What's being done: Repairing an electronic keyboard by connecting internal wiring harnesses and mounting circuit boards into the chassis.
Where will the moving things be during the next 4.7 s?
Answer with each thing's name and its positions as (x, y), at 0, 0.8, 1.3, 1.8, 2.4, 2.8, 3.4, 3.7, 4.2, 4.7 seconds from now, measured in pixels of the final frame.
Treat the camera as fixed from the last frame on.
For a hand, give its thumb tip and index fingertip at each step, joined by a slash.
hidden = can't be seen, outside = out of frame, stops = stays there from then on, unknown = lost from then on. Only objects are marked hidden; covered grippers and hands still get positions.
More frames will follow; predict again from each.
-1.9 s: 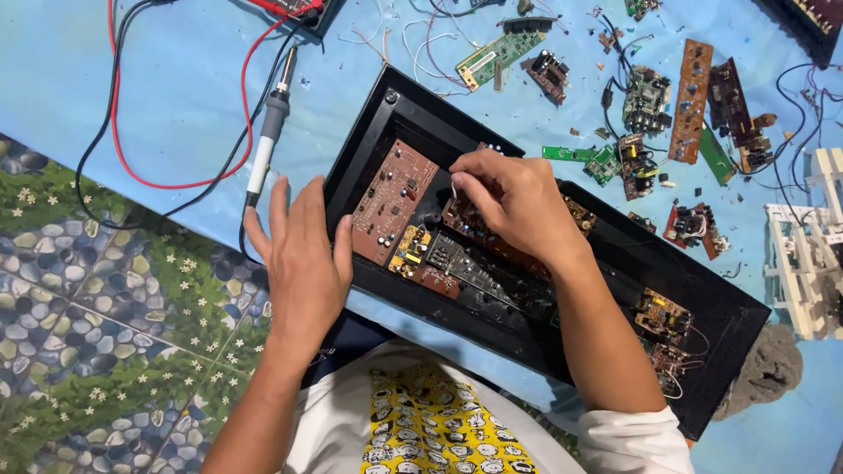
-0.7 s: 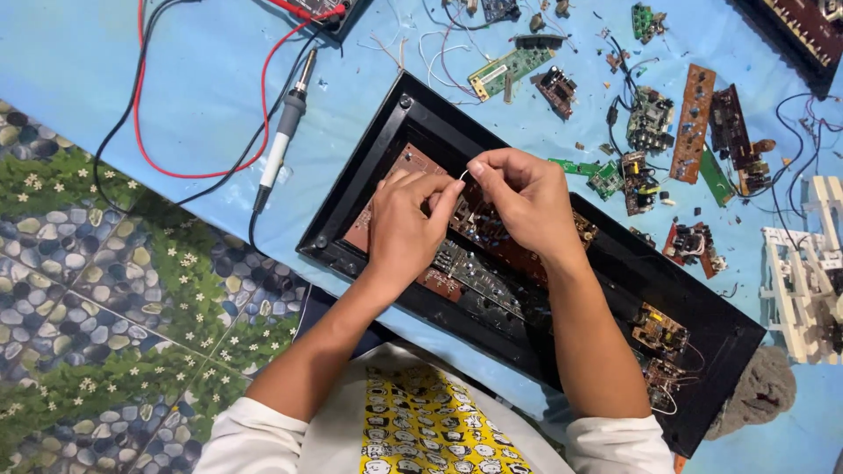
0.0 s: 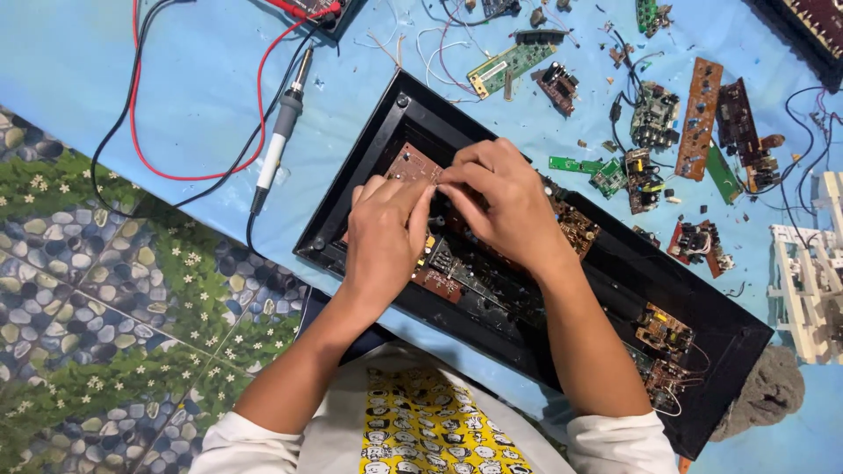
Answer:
short white wire: (436, 186) hidden hidden hidden hidden hidden hidden hidden hidden (453, 170)
left hand: (432, 189)/(433, 192) (348, 194)/(335, 173) (328, 193)/(330, 169) (351, 212)/(362, 179) (367, 230)/(378, 217) (366, 230)/(380, 214) (366, 231)/(379, 215) (365, 231)/(379, 218) (364, 227)/(380, 215) (330, 228)/(351, 201)
right hand: (446, 182)/(442, 181) (431, 174)/(431, 174) (433, 173)/(437, 176) (428, 169)/(431, 171) (426, 166)/(429, 174) (427, 179)/(430, 181) (424, 181)/(425, 181) (421, 185)/(423, 183) (427, 189)/(431, 187) (502, 156)/(485, 135)

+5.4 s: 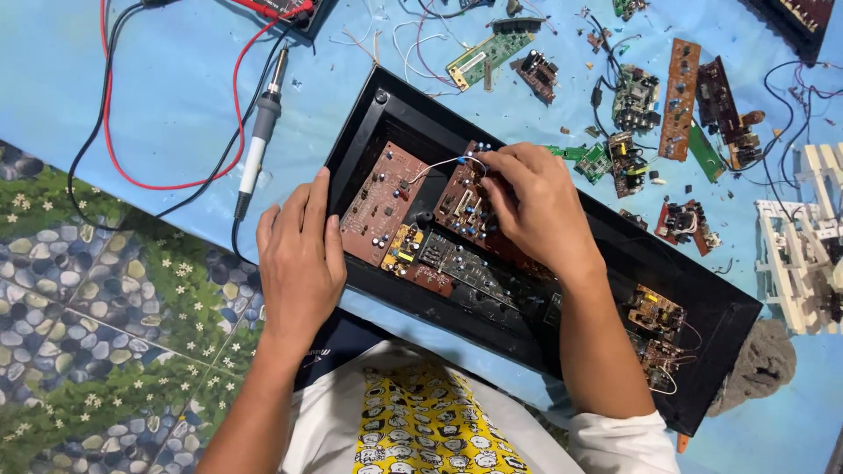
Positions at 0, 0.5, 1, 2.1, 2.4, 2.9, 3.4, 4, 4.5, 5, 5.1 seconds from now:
short white wire: (447, 161) (468, 157) stops
short white wire: hidden (584, 302) (584, 302) (584, 302) (575, 294) (583, 303) (586, 308) (584, 325) (563, 319) stops
left hand: (333, 213)/(324, 167) (331, 213)/(322, 164) (342, 222)/(333, 169) (385, 257)/(393, 222) (408, 255)/(416, 231) (493, 292)/(498, 257) (577, 340)/(575, 313) (575, 323)/(577, 323) (570, 326)/(573, 320) (560, 325)/(563, 307) (558, 324)/(561, 306)
right hand: (485, 182)/(481, 161) (538, 176)/(529, 155) (635, 292)/(643, 264) (612, 319)/(619, 301) (586, 310)/(591, 301) (617, 317)/(612, 313) (619, 321)/(617, 319) (590, 325)/(602, 310) (583, 325)/(581, 322) stops

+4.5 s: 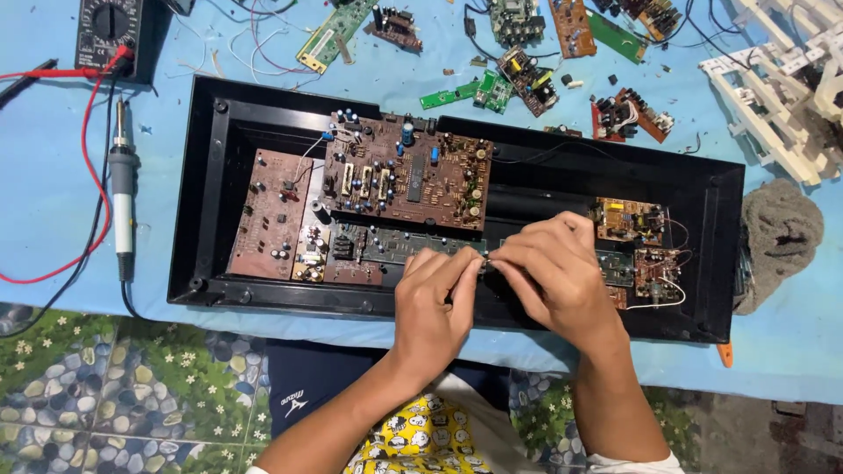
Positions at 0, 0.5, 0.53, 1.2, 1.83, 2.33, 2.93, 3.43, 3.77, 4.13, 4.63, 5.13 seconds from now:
left hand: (478, 262)/(483, 255) (474, 264)/(469, 246) (472, 264)/(467, 246) (406, 262)/(408, 248) (415, 266)/(405, 252) (408, 272)/(404, 261) stops
right hand: (498, 256)/(494, 254) (501, 254)/(499, 253) (500, 254)/(498, 253) (489, 255)/(488, 255) (475, 254)/(474, 257) (473, 251)/(472, 255) (480, 251)/(478, 254) (478, 252)/(474, 253) (476, 253)/(471, 254) (471, 253)/(471, 255) stops

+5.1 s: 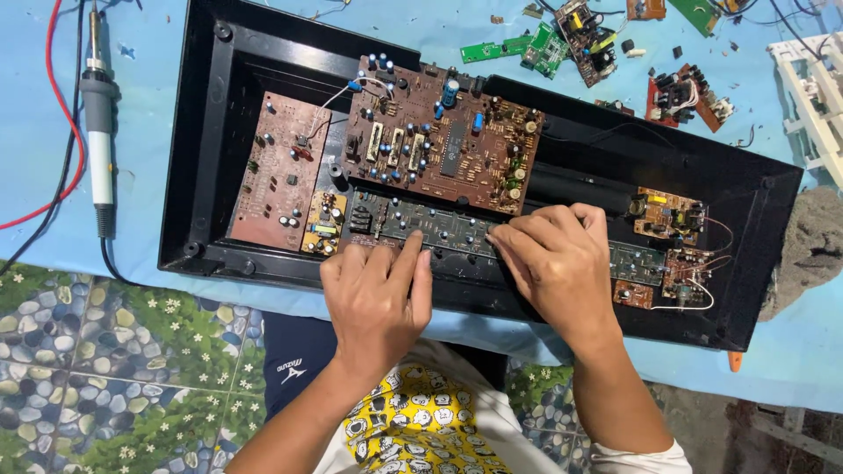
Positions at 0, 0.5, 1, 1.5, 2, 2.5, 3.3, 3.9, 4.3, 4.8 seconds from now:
left hand: (426, 246)/(423, 232) (427, 246)/(423, 234) (428, 246)/(423, 234) (424, 252)/(423, 236) (382, 275)/(393, 259) (387, 260)/(386, 239) (405, 262)/(401, 240) (411, 269)/(399, 242) (407, 281)/(400, 254) (357, 339)/(365, 335)
right hand: (496, 227)/(496, 236) (495, 226)/(493, 235) (492, 226)/(491, 236) (490, 227)/(490, 236) (501, 240)/(501, 225) (498, 234)/(497, 234) (498, 231)/(495, 235) (498, 236)/(494, 239) (497, 235)/(498, 238) (504, 242)/(515, 221)

